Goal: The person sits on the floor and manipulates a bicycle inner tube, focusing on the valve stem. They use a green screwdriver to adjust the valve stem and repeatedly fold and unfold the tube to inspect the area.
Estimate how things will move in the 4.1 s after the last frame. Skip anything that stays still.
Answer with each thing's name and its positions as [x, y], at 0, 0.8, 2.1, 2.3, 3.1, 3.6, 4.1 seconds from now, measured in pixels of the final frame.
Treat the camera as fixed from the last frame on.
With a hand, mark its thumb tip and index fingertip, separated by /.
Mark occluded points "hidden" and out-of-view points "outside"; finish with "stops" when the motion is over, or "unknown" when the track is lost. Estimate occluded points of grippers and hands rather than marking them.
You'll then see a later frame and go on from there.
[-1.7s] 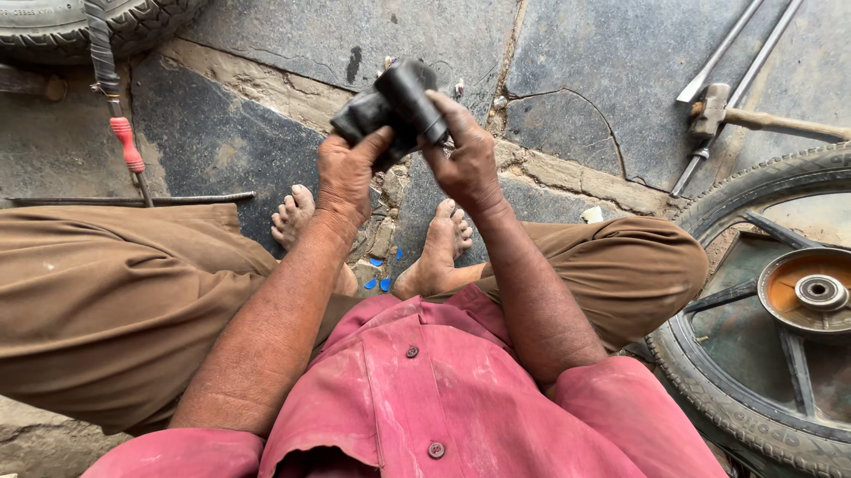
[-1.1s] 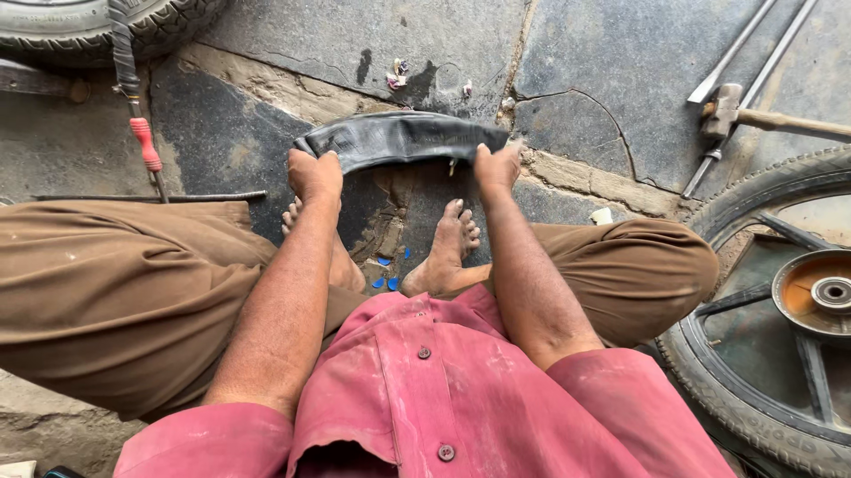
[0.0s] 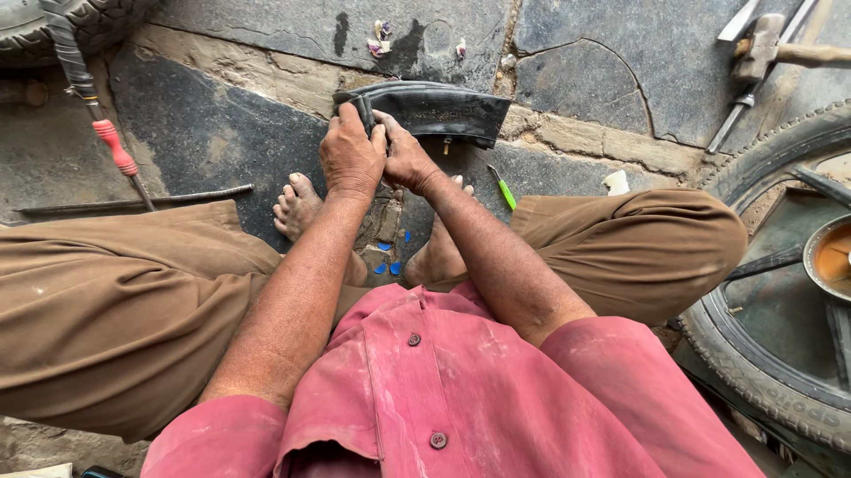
black rubber inner tube: [419, 112] [428, 109] [399, 107] [385, 107] [384, 118] [377, 115] [377, 101]
left hand: [381, 126]/[352, 120] [391, 154]/[382, 86] [383, 123]/[382, 84] [388, 135]/[378, 83] [377, 81]/[358, 98] [348, 99]/[329, 104] [346, 86]/[336, 90]
right hand: [359, 152]/[367, 108] [395, 128]/[413, 126] [419, 113]/[426, 103] [391, 112]/[413, 101] [390, 115]/[408, 95] [380, 98]/[395, 76] [392, 76]/[402, 45]

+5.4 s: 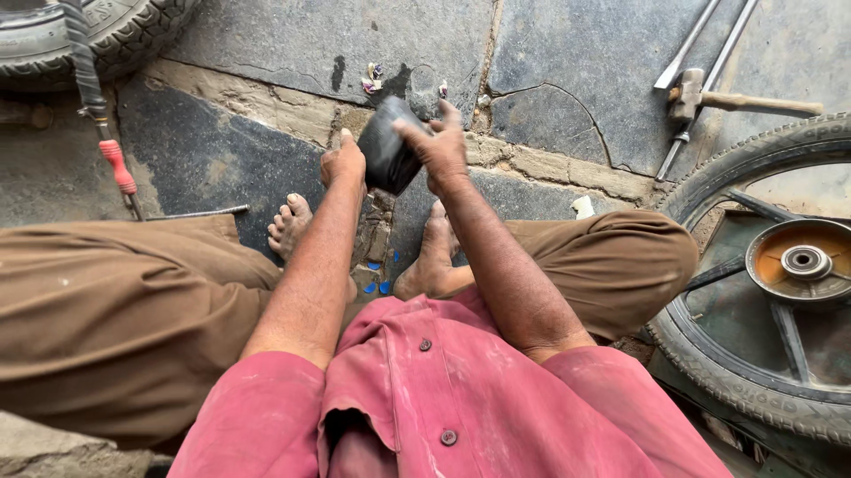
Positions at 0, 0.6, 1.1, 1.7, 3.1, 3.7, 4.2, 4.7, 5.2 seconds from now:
black rubber inner tube: [391, 143] [417, 124] [432, 80] [450, 29] [436, 149] [440, 144] [403, 130] [389, 131] [394, 146]
left hand: [341, 132]/[344, 156] [379, 133]/[392, 157] [199, 41]/[212, 37] [311, 97]/[309, 78] [453, 192]/[330, 97] [441, 156]/[420, 125] [385, 130]/[378, 114] [375, 133]/[371, 114] [368, 147]/[375, 117]
right hand: [399, 127]/[431, 109] [417, 123]/[447, 94] unknown

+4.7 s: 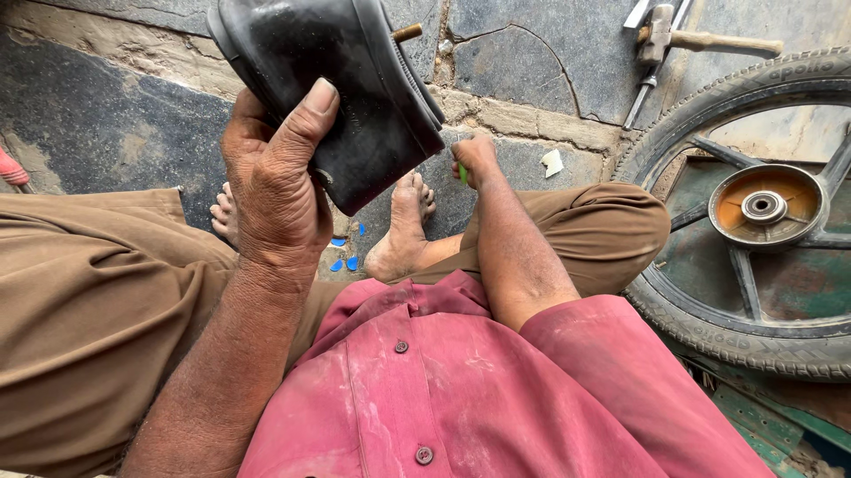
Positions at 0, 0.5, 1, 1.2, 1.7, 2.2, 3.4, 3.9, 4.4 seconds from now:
black rubber inner tube: [339, 93] [347, 111] [309, 118] [294, 112] [319, 94] [330, 101] [357, 157] [360, 157] [337, 148]
green-handled screwdriver: [463, 171] hidden hidden hidden hidden [428, 86] [534, 216] [505, 191] [559, 191]
left hand: [321, 96]/[313, 71] [313, 114]/[320, 74] [244, 119]/[271, 87] [221, 114]/[258, 79] [243, 85]/[287, 56] [252, 89]/[296, 66] [263, 125]/[349, 110] [274, 125]/[349, 108] [261, 128]/[314, 104]
right hand: [454, 155]/[457, 147] [433, 144]/[448, 142] [446, 143]/[444, 141] [438, 144]/[437, 137] [419, 125]/[435, 126] [419, 56]/[427, 57] [462, 182]/[479, 152] [456, 167]/[470, 119] [534, 179]/[559, 142]

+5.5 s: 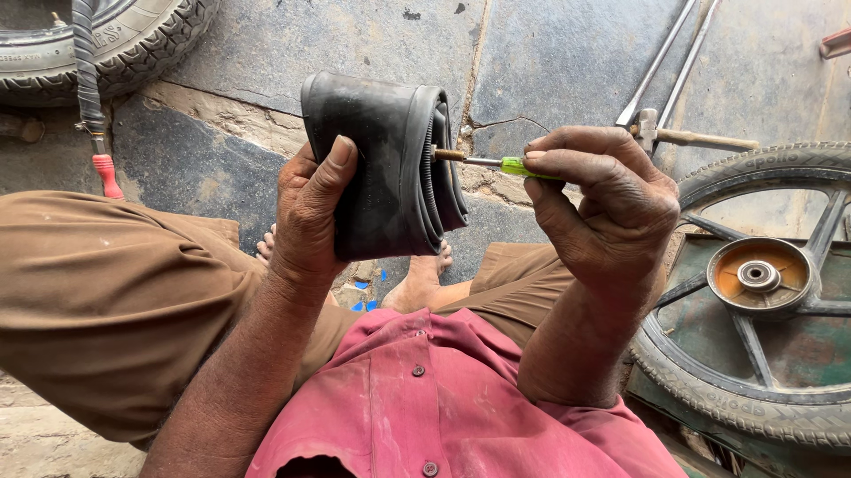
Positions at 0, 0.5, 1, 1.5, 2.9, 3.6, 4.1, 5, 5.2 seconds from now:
green-handled screwdriver: [519, 166] [523, 168] [522, 172] [521, 181] [538, 188] [523, 173] [537, 172] [524, 171] [531, 173]
left hand: [338, 145]/[366, 131] [337, 147]/[366, 137] [341, 151]/[368, 134] [342, 146]/[379, 134] [345, 143]/[387, 141] [344, 141]/[371, 127] [354, 148]/[378, 132] stops
right hand: [526, 179]/[539, 168] [533, 180]/[546, 164] [530, 182]/[542, 171] [527, 188]/[549, 179] [533, 198]/[555, 172] [520, 179]/[539, 162] [540, 181]/[543, 165] [531, 178]/[534, 163] [531, 183]/[542, 164]

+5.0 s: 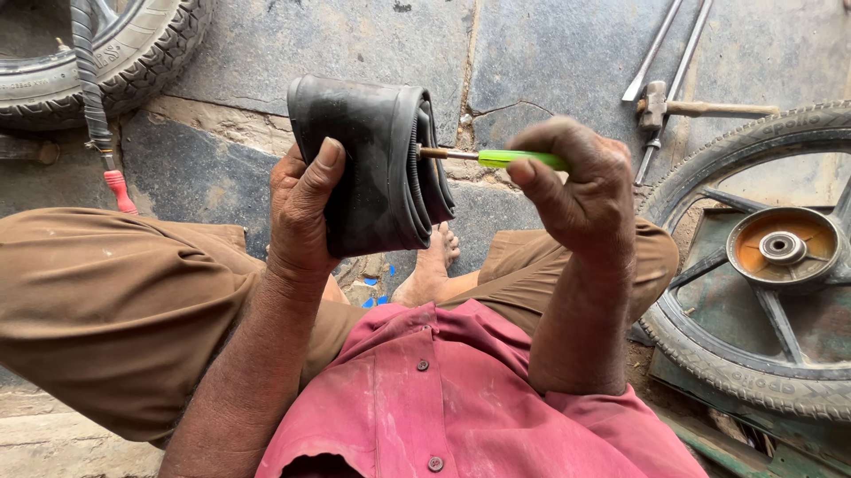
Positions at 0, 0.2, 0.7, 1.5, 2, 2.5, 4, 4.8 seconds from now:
black rubber inner tube: [374, 163] [376, 163] [376, 163] [372, 169] [376, 171] [371, 168] [411, 179] [405, 179]
green-handled screwdriver: [505, 158] [512, 160] [514, 156] [505, 184] [474, 184] [480, 181] hidden hidden
left hand: [329, 146]/[355, 129] [331, 146]/[356, 129] [334, 148]/[357, 128] [343, 153]/[358, 133] [351, 146]/[366, 142] [347, 139]/[357, 143] [429, 210]/[369, 155] [414, 192]/[371, 165]
right hand: [512, 165]/[515, 149] [512, 170]/[523, 149] [515, 170]/[529, 144] [477, 191]/[491, 169] [460, 193]/[474, 177] [469, 184]/[468, 176] [450, 188]/[415, 168] [475, 164]/[417, 161]

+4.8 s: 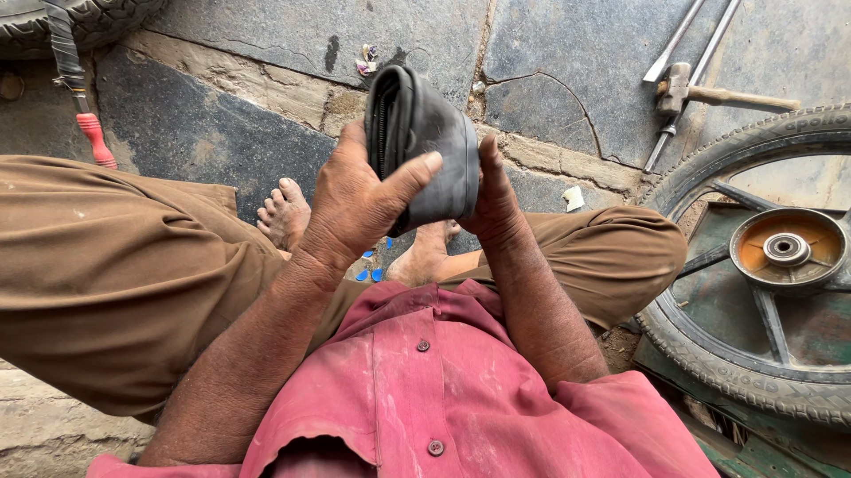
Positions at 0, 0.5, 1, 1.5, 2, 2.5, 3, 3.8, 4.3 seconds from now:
black rubber inner tube: [422, 149] [405, 141] [356, 101] [352, 96] [358, 97] stops
green-handled screwdriver: hidden hidden [468, 171] [431, 175] [472, 181] [471, 185] [470, 185] [465, 196] [479, 192]
left hand: [435, 164]/[387, 130] [380, 122]/[399, 127] [355, 102]/[363, 104] [352, 103]/[355, 100] [333, 97]/[358, 97] stops
right hand: [497, 139]/[433, 130] [481, 122]/[429, 122] [429, 161]/[441, 144] [400, 165]/[412, 161] [484, 134]/[478, 138] [475, 132]/[464, 135] [464, 139]/[470, 130] [462, 140]/[450, 139] [472, 135]/[470, 115]

